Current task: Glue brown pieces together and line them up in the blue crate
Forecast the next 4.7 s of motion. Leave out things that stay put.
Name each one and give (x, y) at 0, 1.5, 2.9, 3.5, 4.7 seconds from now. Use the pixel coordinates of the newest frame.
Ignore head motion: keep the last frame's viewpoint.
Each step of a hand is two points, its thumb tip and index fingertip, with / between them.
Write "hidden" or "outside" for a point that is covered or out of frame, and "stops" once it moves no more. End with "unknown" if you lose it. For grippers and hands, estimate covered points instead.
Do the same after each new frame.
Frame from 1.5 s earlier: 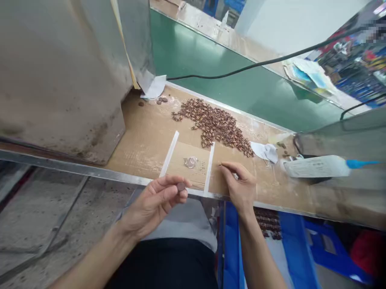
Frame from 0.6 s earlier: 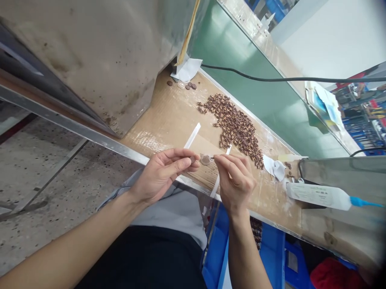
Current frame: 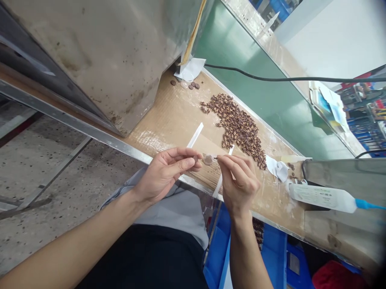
brown oval cap piece: (196, 160) (210, 174) (219, 181) (221, 181) (254, 172)
small brown and tan piece: (215, 158) (230, 174) (225, 182) (227, 182) (255, 172)
left hand: (198, 160)/(198, 154) (210, 173)/(210, 169) (222, 180)/(216, 175) (227, 180)/(219, 176) (219, 177)/(214, 173)
right hand: (223, 161)/(217, 159) (233, 177)/(234, 173) (228, 184)/(233, 181) (230, 186)/(235, 184) (259, 178)/(254, 173)

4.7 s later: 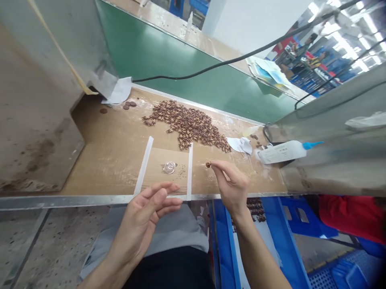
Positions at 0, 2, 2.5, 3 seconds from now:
right hand: (214, 169)/(208, 165) (254, 221)/(256, 220) (249, 224)/(252, 223) (248, 223)/(251, 222)

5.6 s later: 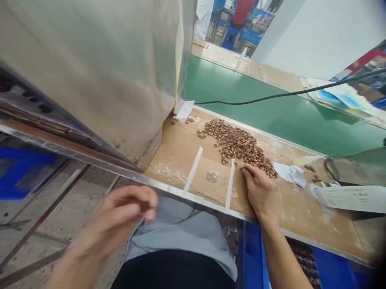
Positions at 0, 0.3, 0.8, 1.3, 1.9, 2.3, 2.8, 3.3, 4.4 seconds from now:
brown oval cap piece: hidden (188, 189) (196, 182) (196, 183) (196, 183) (195, 183) (195, 183) (204, 191) (207, 195)
small brown and tan piece: hidden (239, 170) (220, 175) (214, 174) (214, 174) (216, 172) (213, 172) (223, 189) (214, 193)
right hand: (245, 170)/(241, 165) (246, 171)/(242, 169) (226, 176)/(223, 174) (222, 176)/(215, 174) (222, 176)/(215, 175) (223, 174)/(216, 172) (222, 173)/(214, 171) (232, 190)/(230, 187) (219, 195)/(218, 191)

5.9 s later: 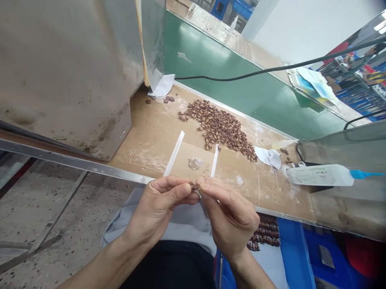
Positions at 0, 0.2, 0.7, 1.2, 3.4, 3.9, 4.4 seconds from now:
brown oval cap piece: (193, 187) (196, 187) (222, 171) (227, 166) hidden hidden hidden
small brown and tan piece: (197, 187) (200, 187) (225, 171) (228, 167) hidden hidden hidden
left hand: (194, 187)/(190, 184) (197, 186)/(193, 184) (197, 178)/(194, 171) (189, 181)/(187, 174) unknown
right hand: (204, 192)/(200, 189) (206, 192)/(204, 189) (230, 177)/(228, 172) (233, 171)/(228, 167) (273, 243)/(276, 243) (261, 242)/(265, 242) (272, 243)/(271, 246)

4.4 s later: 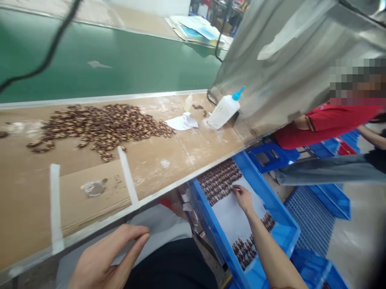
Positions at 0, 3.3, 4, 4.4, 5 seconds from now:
small brown and tan piece: hidden hidden (97, 220) (97, 233) (134, 165)
right hand: (234, 183)/(235, 185) (146, 162)/(146, 166) (91, 230)/(92, 222) (92, 240)/(94, 238) (139, 165)/(136, 166)

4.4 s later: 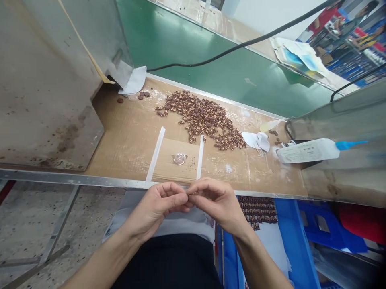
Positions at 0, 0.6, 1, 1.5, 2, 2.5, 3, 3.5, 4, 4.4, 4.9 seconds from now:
brown oval cap piece: hidden hidden (168, 185) (158, 169) (157, 170) (156, 170) (157, 170) (156, 171) (164, 178) (171, 182) (172, 182)
small brown and tan piece: (192, 193) (215, 155) (210, 156) (188, 157) (175, 159) (174, 159) (175, 156) (175, 156) (178, 173) (179, 178) (179, 180)
left hand: (190, 196)/(186, 198) (182, 190)/(183, 186) (167, 186)/(172, 180) (158, 172)/(162, 165) (155, 172)/(160, 165) (155, 172)/(160, 166) (156, 171)/(161, 165) (155, 172)/(159, 166) (161, 179)/(168, 173) (168, 182)/(170, 179) (170, 182)/(172, 179)
right hand: (189, 196)/(188, 196) (221, 157)/(214, 156) (216, 158)/(209, 154) (197, 156)/(190, 153) (183, 157)/(175, 159) (183, 158)/(174, 159) (184, 155)/(176, 154) (184, 156)/(174, 156) (188, 173)/(183, 170) (184, 180)/(184, 174) (184, 180)/(184, 174)

